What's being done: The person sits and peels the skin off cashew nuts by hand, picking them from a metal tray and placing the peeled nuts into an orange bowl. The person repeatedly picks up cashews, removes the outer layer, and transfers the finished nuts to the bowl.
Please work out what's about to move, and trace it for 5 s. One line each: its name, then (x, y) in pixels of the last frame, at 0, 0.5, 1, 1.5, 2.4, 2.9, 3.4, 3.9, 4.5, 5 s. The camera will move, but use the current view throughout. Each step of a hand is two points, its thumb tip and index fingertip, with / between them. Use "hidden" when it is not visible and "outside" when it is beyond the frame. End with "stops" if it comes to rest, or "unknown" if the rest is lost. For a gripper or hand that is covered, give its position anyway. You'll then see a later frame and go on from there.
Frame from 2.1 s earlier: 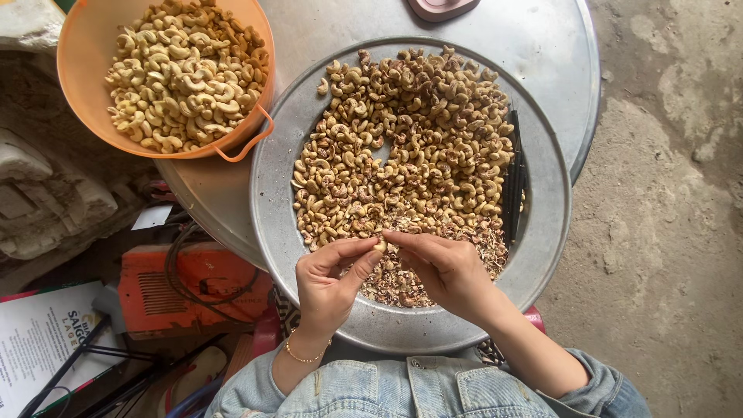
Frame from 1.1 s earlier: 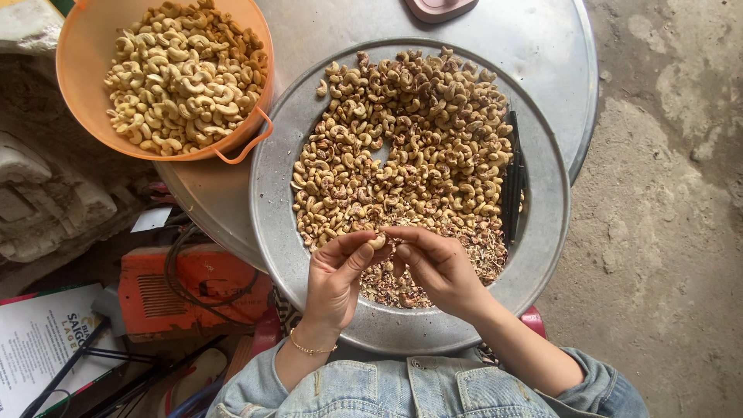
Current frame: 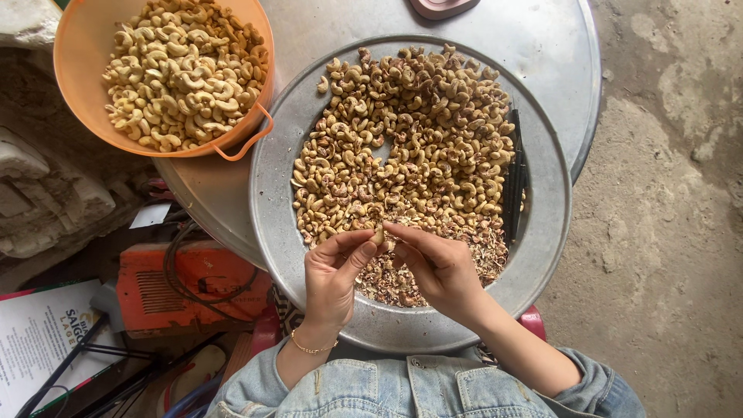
cashew nut: hidden hidden hidden hidden hidden hidden (402, 197) (400, 229) (396, 235) (396, 240)
left hand: (376, 246)/(374, 234) (378, 247)/(372, 237) (374, 242)/(370, 234) (368, 242)/(368, 234) (379, 173)/(388, 176) (390, 179)/(395, 179) (387, 201)/(387, 189) (400, 241)/(383, 212) (401, 248)/(379, 224) (402, 251)/(377, 211)
right hand: (399, 246)/(381, 226) (395, 245)/(377, 229) (399, 245)/(379, 233) (403, 236)/(381, 221) (447, 233)/(435, 213) (440, 231)/(428, 211) (422, 229)/(412, 199) (415, 241)/(403, 213) (413, 239)/(395, 224) (411, 248)/(395, 226)

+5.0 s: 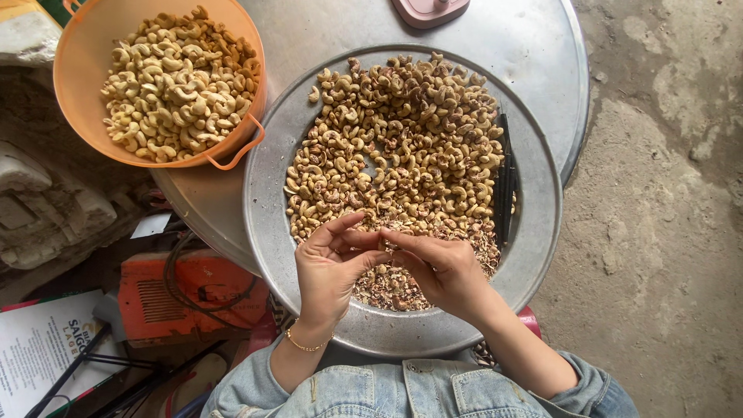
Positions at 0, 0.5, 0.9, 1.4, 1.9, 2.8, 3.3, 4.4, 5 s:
cashew nut: (383, 244) (384, 245) (382, 244) (378, 239) (374, 240) (376, 243) (373, 240) stops
left hand: (390, 255)/(365, 215) (392, 260)/(362, 213) (389, 260)/(359, 217) (382, 254)/(354, 215) (380, 254)/(357, 220) (381, 256)/(355, 222) (377, 254)/(354, 222) stops
right hand: (397, 251)/(380, 229) (399, 248)/(384, 230) (397, 251)/(384, 234) (393, 250)/(382, 219) (386, 250)/(372, 235) (389, 250)/(377, 229) (387, 244)/(375, 223) (382, 252)/(365, 238) (384, 246)/(370, 235)

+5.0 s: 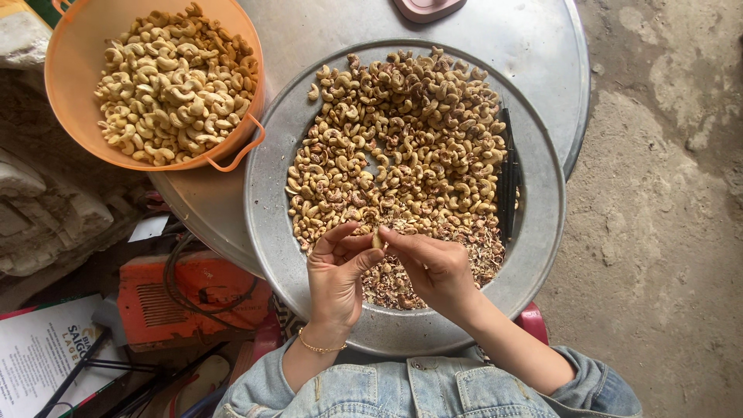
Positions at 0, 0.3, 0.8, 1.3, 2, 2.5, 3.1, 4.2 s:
cashew nut: (376, 239) (377, 233) (377, 240) (379, 243) (379, 244) (377, 247) (375, 250) (371, 259)
left hand: (381, 254)/(356, 225) (373, 243)/(365, 222) (369, 242)/(372, 230) (372, 244)/(377, 233) (370, 247)/(374, 231) (370, 251)/(372, 236) (373, 257)/(369, 254) (361, 258)/(372, 270)
right hand: (391, 247)/(378, 235) (395, 244)/(378, 224) (394, 254)/(376, 233) (398, 257)/(381, 239) (399, 257)/(384, 241) (402, 252)/(385, 238) (392, 266)/(377, 231) (392, 266)/(370, 244)

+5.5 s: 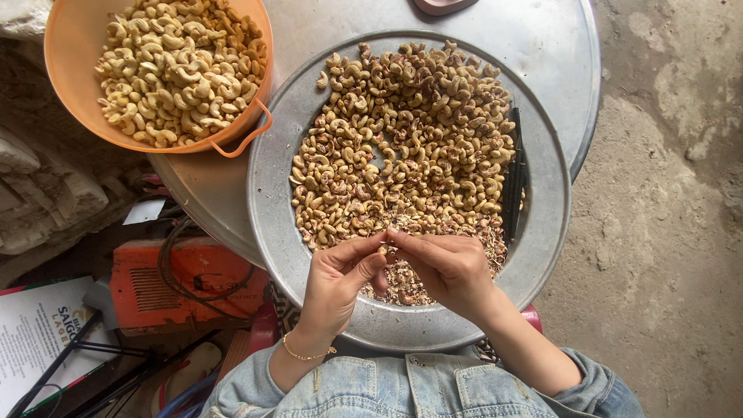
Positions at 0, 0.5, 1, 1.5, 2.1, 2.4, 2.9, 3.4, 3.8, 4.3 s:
cashew nut: (382, 248) (383, 245) (379, 246) (379, 234) (386, 237) (386, 239) (385, 236) (383, 236) (387, 242) (388, 248)
left hand: (383, 258)/(386, 238) (381, 256)/(385, 243) (375, 252)/(381, 242) (369, 240)/(380, 230) (381, 250)/(384, 237) (381, 251)/(384, 237) (380, 246)/(382, 224) (378, 244)/(378, 222) (380, 250)/(383, 227) (376, 252)/(384, 231)
right hand: (400, 249)/(383, 237) (401, 250)/(394, 226) (400, 245)/(385, 226) (402, 249)/(386, 226) (405, 242)/(390, 222) (402, 242)/(388, 226) (398, 238)/(382, 223) (398, 244)/(384, 226) stops

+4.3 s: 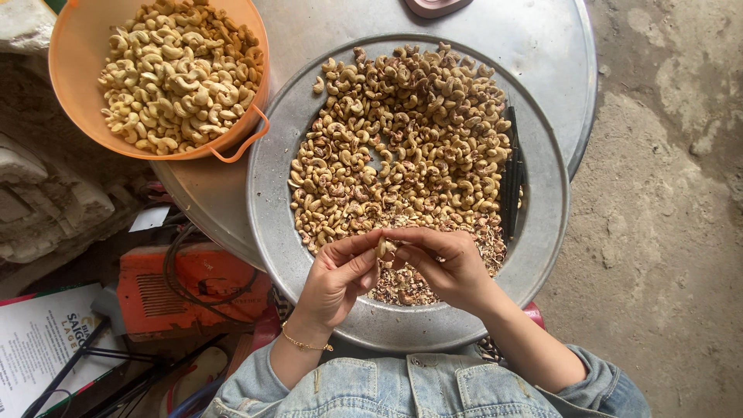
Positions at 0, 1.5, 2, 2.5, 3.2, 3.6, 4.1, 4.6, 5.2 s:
cashew nut: hidden hidden hidden (375, 161) (373, 236) (372, 241) (376, 232) (381, 238) (382, 241)
left hand: (373, 253)/(381, 231) (244, 378)/(240, 386) (259, 409)/(248, 417) unknown
right hand: (398, 247)/(380, 231) (437, 215)/(418, 202) (384, 166)/(381, 155) (386, 176)/(387, 167) (371, 244)/(374, 237) (397, 256)/(380, 225) (398, 252)/(383, 230) stops

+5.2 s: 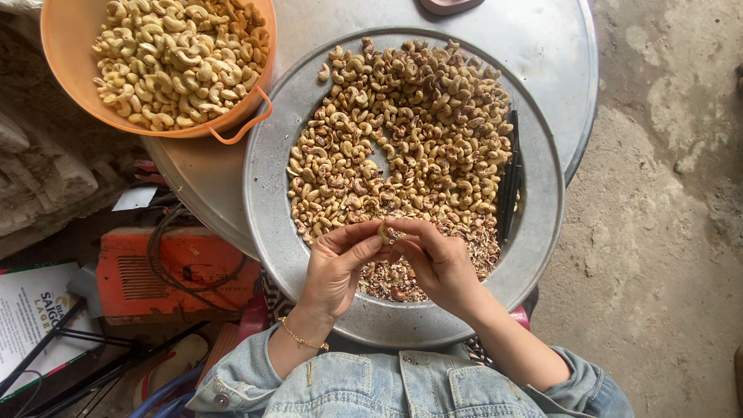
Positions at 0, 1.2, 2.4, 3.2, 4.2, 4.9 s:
cashew nut: (385, 233) (377, 232) (237, 114) hidden hidden hidden
left hand: (382, 242)/(381, 223) (375, 241)/(373, 224) (246, 127)/(245, 116) (419, 150)/(415, 159) (390, 225)/(392, 202) (387, 238)/(387, 217)
right hand: (398, 244)/(385, 222) (391, 239)/(376, 224) (414, 232)/(396, 207) (447, 230)/(436, 211) (409, 236)/(400, 204) (408, 239)/(396, 208)

